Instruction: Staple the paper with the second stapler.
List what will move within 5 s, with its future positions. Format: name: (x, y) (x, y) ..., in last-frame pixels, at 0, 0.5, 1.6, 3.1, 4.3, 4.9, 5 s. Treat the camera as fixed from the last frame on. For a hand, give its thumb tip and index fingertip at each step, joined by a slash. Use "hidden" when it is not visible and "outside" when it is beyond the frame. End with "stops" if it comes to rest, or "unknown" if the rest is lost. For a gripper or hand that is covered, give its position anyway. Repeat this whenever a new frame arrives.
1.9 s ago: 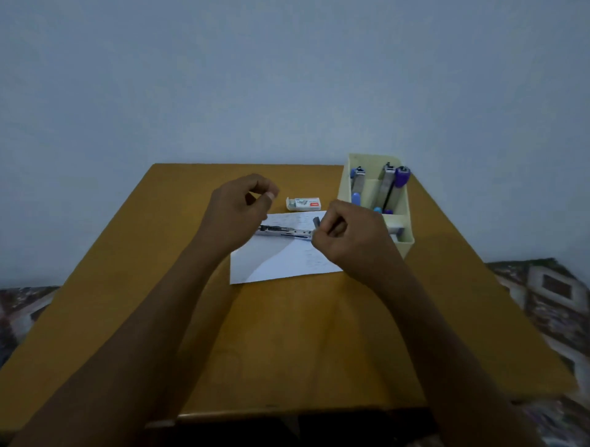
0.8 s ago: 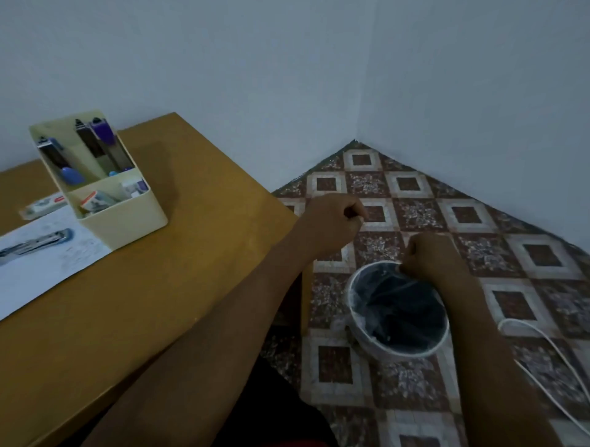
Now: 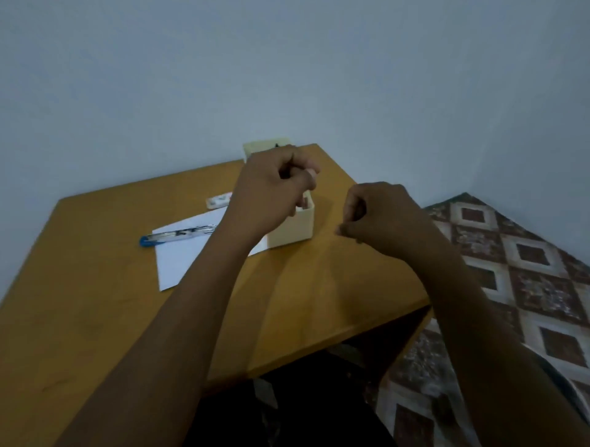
blue and silver stapler: (183, 235) (183, 235) (183, 235) (183, 235) (183, 235) (183, 235) (205, 229)
small white and red staple box: (219, 201) (212, 201) (209, 208) (196, 207) (187, 201) (160, 196) (160, 196)
silver strip of staples: hidden hidden hidden hidden (178, 210) (198, 210) (206, 208)
left hand: (305, 175)/(316, 175) (165, 210)/(172, 211) (181, 201)/(178, 191) (195, 209)/(192, 209) (178, 213)/(181, 205) (195, 216)/(191, 206) (199, 226)/(195, 210)
right hand: (334, 228)/(349, 223) (216, 219)/(207, 207) (214, 222)/(205, 202) (223, 236)/(210, 208) (216, 210)/(216, 204) (204, 206)/(206, 213) (211, 203)/(215, 213)

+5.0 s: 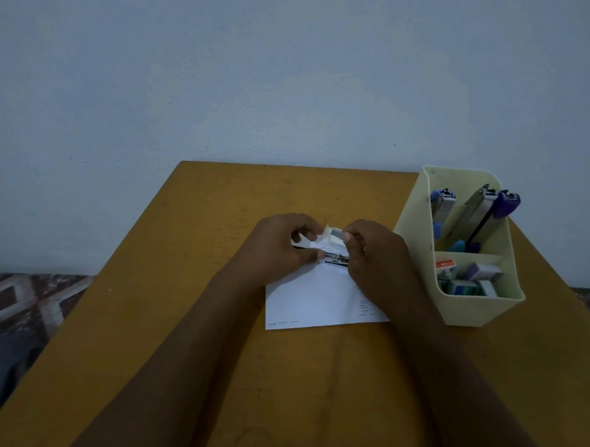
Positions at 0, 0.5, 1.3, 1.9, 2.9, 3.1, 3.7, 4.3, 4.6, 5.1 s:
blue and silver stapler: (327, 257) (320, 256) (310, 244) (323, 250) (333, 247) (332, 248) (333, 253) (336, 251) stops
left hand: (323, 253)/(323, 230) (315, 256)/(322, 245) (299, 246)/(305, 240) (321, 258)/(347, 223) (332, 247)/(331, 247) (330, 246)/(325, 251) (329, 248)/(342, 235) (330, 254)/(341, 241) (329, 255)/(324, 255) (330, 252)/(323, 256)
right hand: (348, 231)/(344, 241) (359, 244)/(359, 244) (331, 249)/(333, 242) (341, 238)/(345, 220) (336, 243)/(334, 233) (335, 243)/(332, 235) (342, 242)/(339, 234) (347, 239)/(341, 230) (343, 241)/(336, 234) (342, 240)/(336, 235)

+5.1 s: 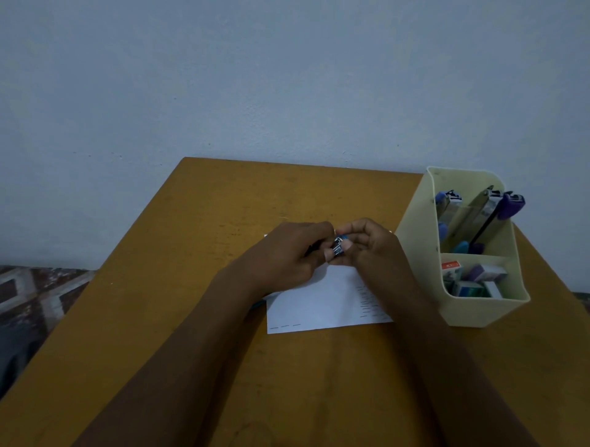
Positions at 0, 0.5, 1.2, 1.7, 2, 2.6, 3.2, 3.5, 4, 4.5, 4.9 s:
blue and silver stapler: (337, 247) (332, 254) (331, 256) (312, 261) (314, 257) (318, 263) (315, 258) (315, 258) (316, 259) (320, 260) (321, 262)
silver strip of staples: hidden hidden hidden hidden hidden hidden (345, 237) (337, 236) (330, 244) (323, 252) (324, 255)
left hand: (331, 250)/(324, 254) (329, 255)/(325, 255) (327, 258)/(321, 260) (309, 253)/(296, 251) (301, 255)/(317, 247) (311, 265)/(313, 256) (309, 263)/(302, 256) (308, 263)/(300, 255) (313, 262)/(320, 241) (320, 255)/(320, 252) (314, 257)/(320, 253)
right hand: (343, 239)/(337, 234) (335, 248)/(326, 244) (333, 250)/(325, 246) (343, 244)/(335, 242) (340, 247)/(334, 244) (345, 243)/(345, 240) (354, 243)/(354, 243) (347, 234)/(344, 240) (337, 241)/(336, 250) (331, 244)/(333, 249) (327, 256)/(326, 249)

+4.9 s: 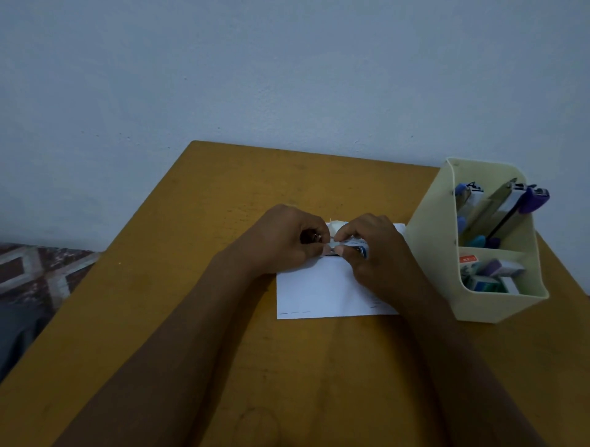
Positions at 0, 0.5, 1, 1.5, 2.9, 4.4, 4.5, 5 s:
left hand: (324, 246)/(329, 242) (326, 253)/(332, 238) (325, 252)/(332, 236) (320, 255)/(318, 238) (327, 251)/(323, 246) (324, 253)/(320, 247) (324, 252)/(318, 246) (310, 240)/(304, 236)
right hand: (337, 245)/(336, 239) (334, 250)/(332, 243) (333, 253)/(332, 241) (333, 256)/(319, 246) (350, 254)/(342, 249) (340, 258)/(338, 250) (340, 258)/(336, 248) (340, 257)/(323, 249)

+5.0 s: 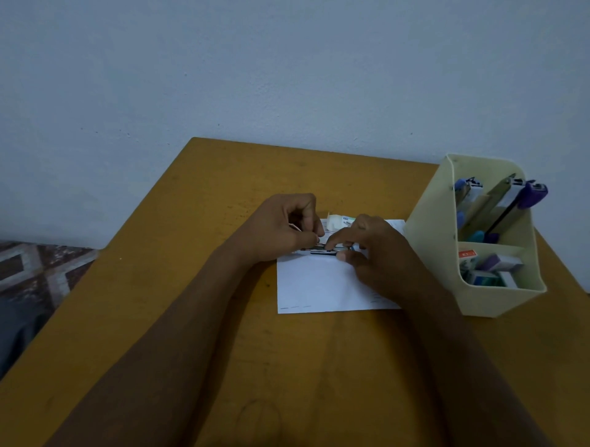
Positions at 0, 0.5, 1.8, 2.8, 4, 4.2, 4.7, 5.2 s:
blue and silver stapler: (319, 250) (328, 250) (330, 250) (322, 222) (315, 220) (295, 205) (270, 207) (258, 213)
small white and red staple box: (343, 222) (343, 222) (343, 222) (343, 222) (343, 222) (343, 222) (353, 202) (349, 200)
left hand: (310, 236)/(304, 232) (326, 245)/(319, 237) (321, 248)/(324, 242) (308, 232)/(301, 207) (328, 220)/(324, 221) (303, 212)/(299, 213) (275, 223)/(270, 221) (266, 226)/(259, 221)
right hand: (340, 253)/(324, 245) (338, 254)/(335, 238) (343, 252)/(338, 245) (360, 214)/(365, 221) (353, 206)/(349, 209) (345, 235)/(342, 237) (325, 234)/(342, 208) (322, 220)/(341, 216)

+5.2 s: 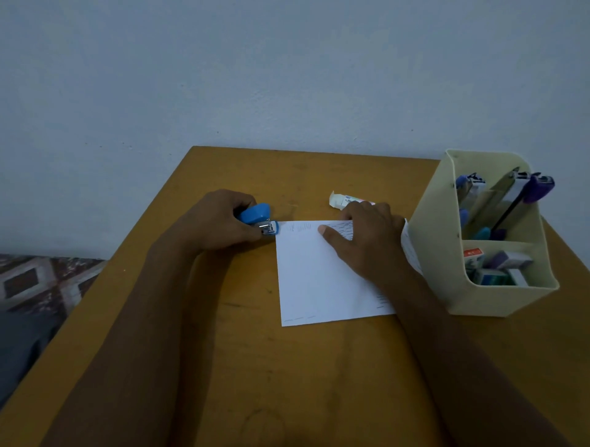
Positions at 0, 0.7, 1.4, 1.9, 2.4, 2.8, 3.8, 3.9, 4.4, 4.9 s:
blue and silver stapler: (258, 219) (276, 224) (311, 240) (311, 236) (305, 238) stops
left hand: (266, 232)/(259, 227) (278, 239)/(279, 224) (316, 238)/(312, 220) (317, 232)/(306, 226) (324, 240)/(316, 230) (326, 239)/(313, 233) (326, 241)/(312, 224) stops
right hand: (323, 223)/(343, 218) (326, 220)/(345, 212) (344, 216)/(346, 217) (342, 218)/(344, 218) stops

